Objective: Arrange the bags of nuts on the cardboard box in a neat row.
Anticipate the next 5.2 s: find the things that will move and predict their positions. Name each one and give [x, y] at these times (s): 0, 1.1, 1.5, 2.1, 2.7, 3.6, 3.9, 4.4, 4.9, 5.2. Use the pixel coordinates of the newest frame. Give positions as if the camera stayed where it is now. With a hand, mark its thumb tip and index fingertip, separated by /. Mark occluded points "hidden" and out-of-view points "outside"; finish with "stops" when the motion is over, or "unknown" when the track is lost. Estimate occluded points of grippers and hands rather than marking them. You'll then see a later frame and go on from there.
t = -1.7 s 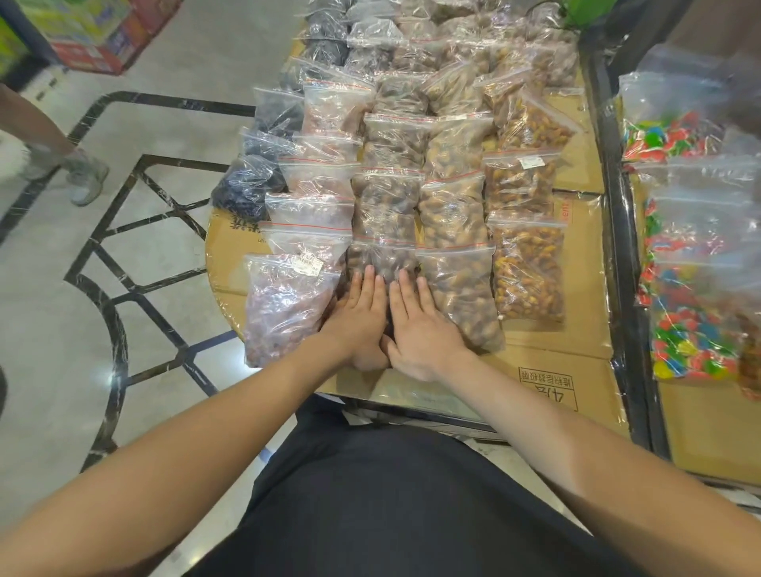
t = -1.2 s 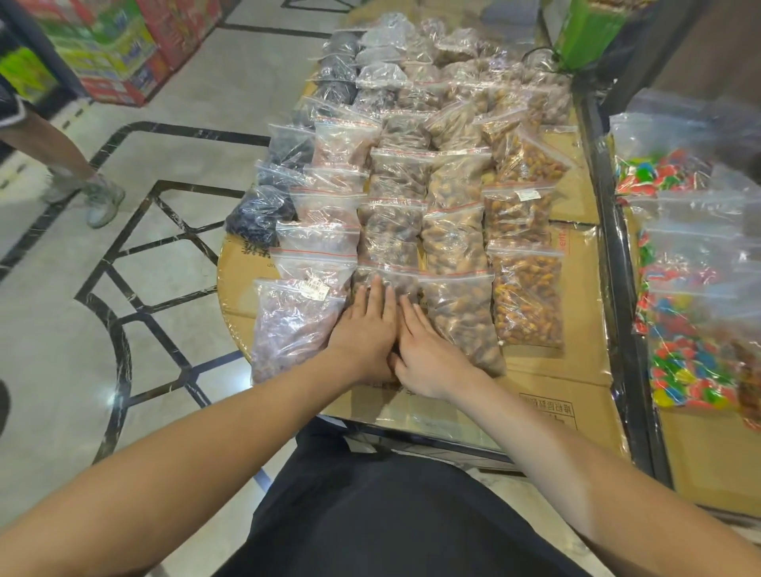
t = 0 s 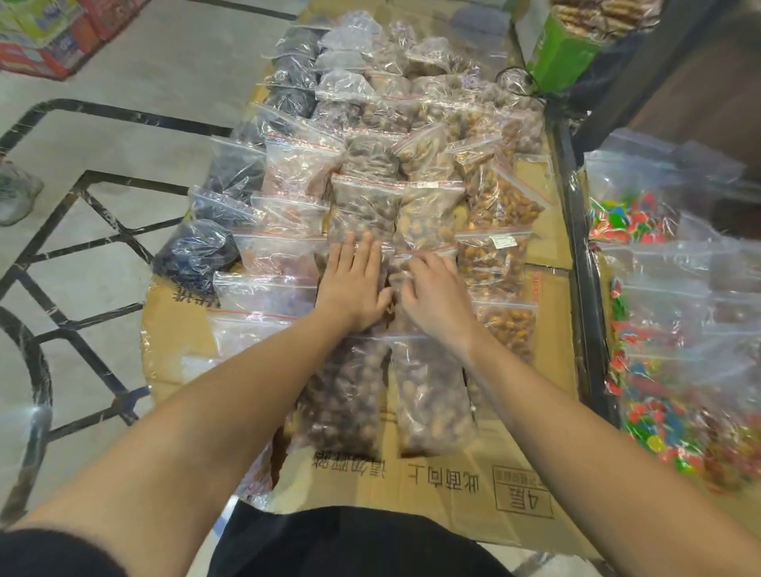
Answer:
zip bag of tan in-shell nuts: [423, 153] [423, 153] [421, 151] [439, 154] [435, 152] [436, 154] [436, 157] [433, 154] [432, 158] [429, 166]
left hand: [389, 284]/[372, 242] [394, 183]/[380, 172] [403, 184]/[393, 154] [440, 157]/[416, 162] [443, 157]/[413, 142] [434, 173]/[430, 142] [439, 174]/[433, 144] [439, 188]/[432, 158] [441, 203]/[431, 174] [438, 219]/[430, 185]
right hand: [408, 283]/[407, 271] [423, 178]/[424, 169] [439, 164]/[438, 141] [442, 174]/[450, 163] [440, 160]/[452, 158] [440, 163]/[457, 152] [441, 175]/[452, 150] [449, 188]/[440, 154] [445, 193]/[443, 159] [441, 193]/[432, 187]

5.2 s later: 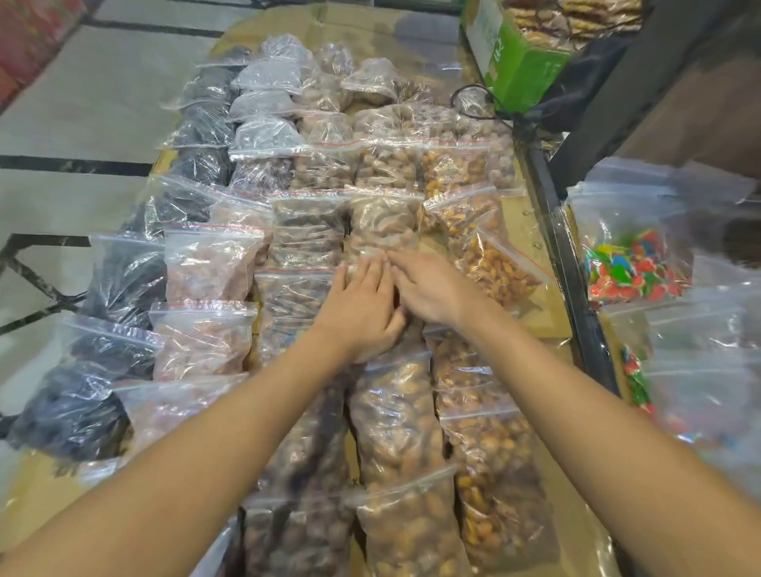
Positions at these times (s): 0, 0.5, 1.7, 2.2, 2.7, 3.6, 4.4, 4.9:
left hand: [400, 303]/[386, 256] [413, 313]/[394, 265] [373, 319]/[358, 299] [383, 353]/[368, 304] [392, 358]/[390, 290] [380, 417]/[381, 334] [393, 446]/[372, 413] [391, 447]/[357, 412]
right hand: [400, 268]/[389, 255] [376, 277]/[385, 264] [383, 311]/[418, 301] [394, 349]/[402, 301] [399, 344]/[402, 288] [397, 398]/[400, 339] [413, 449]/[431, 405] [406, 448]/[432, 401]

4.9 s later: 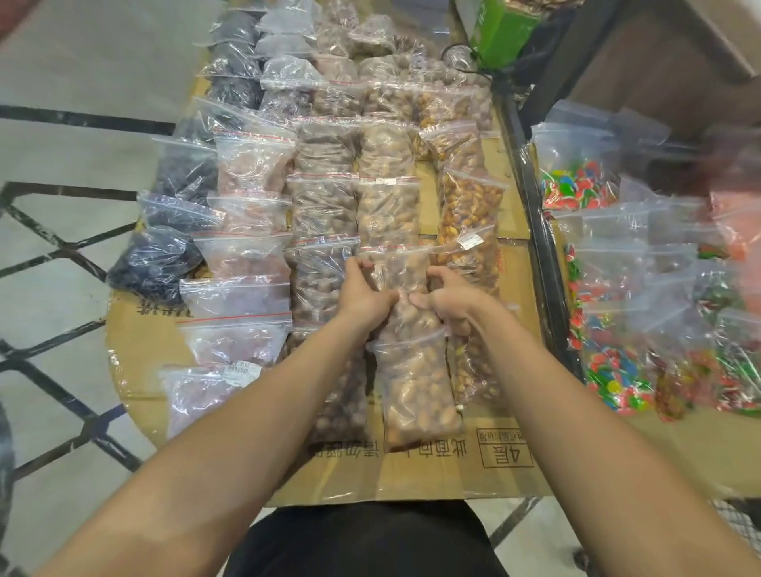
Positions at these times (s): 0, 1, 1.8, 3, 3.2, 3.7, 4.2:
left hand: [396, 294]/[372, 270] [396, 299]/[389, 269] [416, 320]/[395, 273] [393, 348]/[396, 304] [396, 353]/[397, 303] [385, 366]/[399, 314] [411, 393]/[401, 361]
right hand: [406, 296]/[424, 275] [401, 300]/[427, 268] [415, 320]/[420, 271] [404, 341]/[405, 302] [406, 342]/[406, 300] [397, 307]/[395, 265] [437, 380]/[437, 348]

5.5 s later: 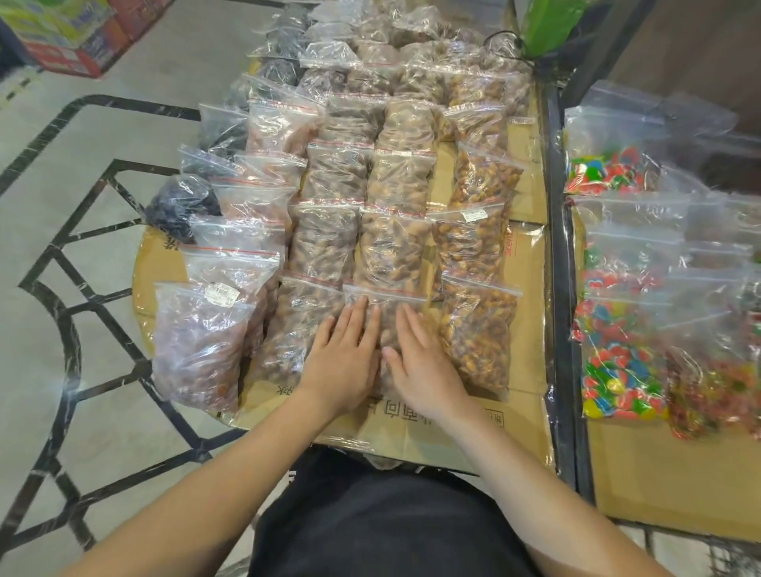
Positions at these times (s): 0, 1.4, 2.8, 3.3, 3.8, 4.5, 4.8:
zip bag of tan in-shell nuts: [384, 341] [371, 353] stops
zip bag of almonds: [485, 178] [485, 178] [485, 178] [485, 178] [485, 178] [470, 183] [468, 176]
left hand: [374, 344]/[369, 303] [476, 129]/[457, 123] [458, 152]/[464, 142] [467, 136]/[468, 131] [467, 150]/[468, 120] [453, 147]/[450, 134] [461, 188]/[445, 186]
right hand: [385, 346]/[401, 305] [508, 126]/[511, 123] [479, 144]/[482, 143] [485, 141]/[492, 131] [476, 151]/[494, 126] [492, 156]/[509, 154] [474, 200]/[483, 183]

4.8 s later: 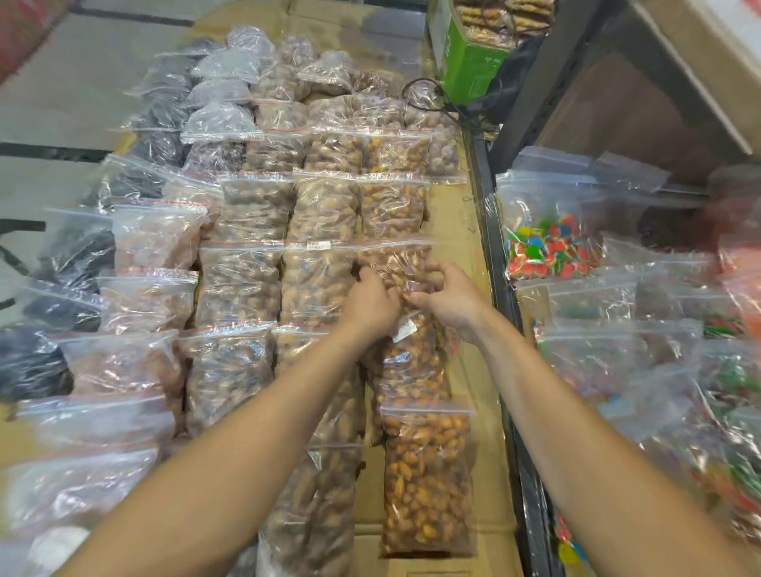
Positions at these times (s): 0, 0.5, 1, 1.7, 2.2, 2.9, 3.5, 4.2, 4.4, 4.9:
zip bag of almonds with white label: [409, 360] [409, 360] [409, 360] [409, 360] [393, 360] [403, 369] [400, 375] [400, 386] [397, 375] [397, 375]
zip bag of almonds: [426, 479] [426, 479] [426, 479] [426, 479] [426, 479] [426, 479] [426, 479] [426, 479] [416, 475] [398, 474]
left hand: [392, 288]/[374, 282] [391, 289]/[377, 259] [395, 315]/[389, 273] [411, 332]/[387, 297] [390, 398]/[377, 386] [384, 405]/[386, 386] [375, 419]/[380, 397] [378, 433]/[392, 372] [385, 478]/[392, 437] [411, 518]/[368, 483]
right hand: [409, 300]/[418, 276] [408, 296]/[429, 276] [406, 321]/[415, 265] [428, 322]/[423, 293] [414, 387]/[421, 365] [421, 407]/[424, 388] [407, 427]/[408, 380] [414, 436]/[432, 387] [429, 508]/[446, 461] [434, 536]/[443, 500]

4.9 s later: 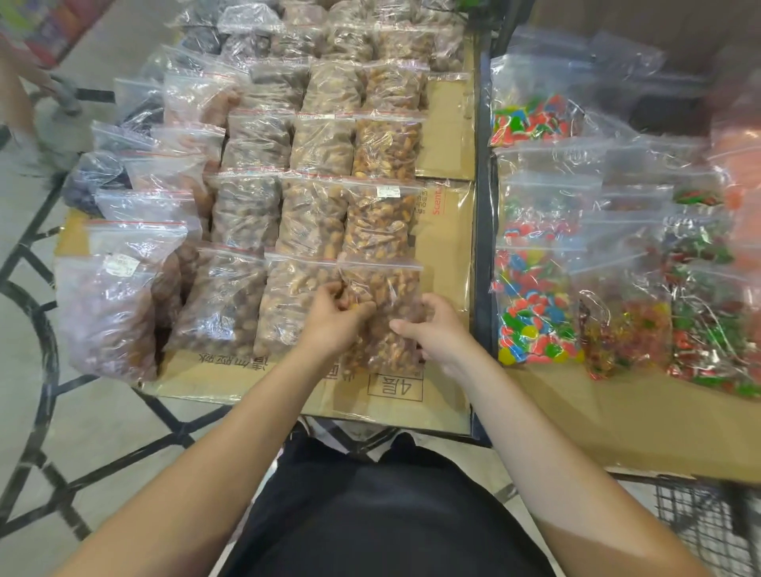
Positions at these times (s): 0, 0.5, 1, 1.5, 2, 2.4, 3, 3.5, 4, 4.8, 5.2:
left hand: [373, 304]/[344, 286] [354, 295]/[345, 286] [356, 323]/[353, 294] [325, 300]/[319, 297] [289, 294]/[282, 259] [288, 307]/[274, 264] [297, 234]/[290, 212] [313, 225]/[307, 191] [294, 234]/[283, 203] [312, 247]/[314, 213] [302, 176]/[304, 178]
right hand: [391, 324]/[403, 304] [379, 306]/[388, 303] [374, 311]/[398, 296] [375, 304]/[400, 275] [322, 312]/[349, 273] [294, 319]/[326, 280] [322, 232]/[338, 206] [319, 231]/[326, 196] [298, 236]/[305, 202] [316, 252]/[336, 212] [331, 181]/[340, 169]

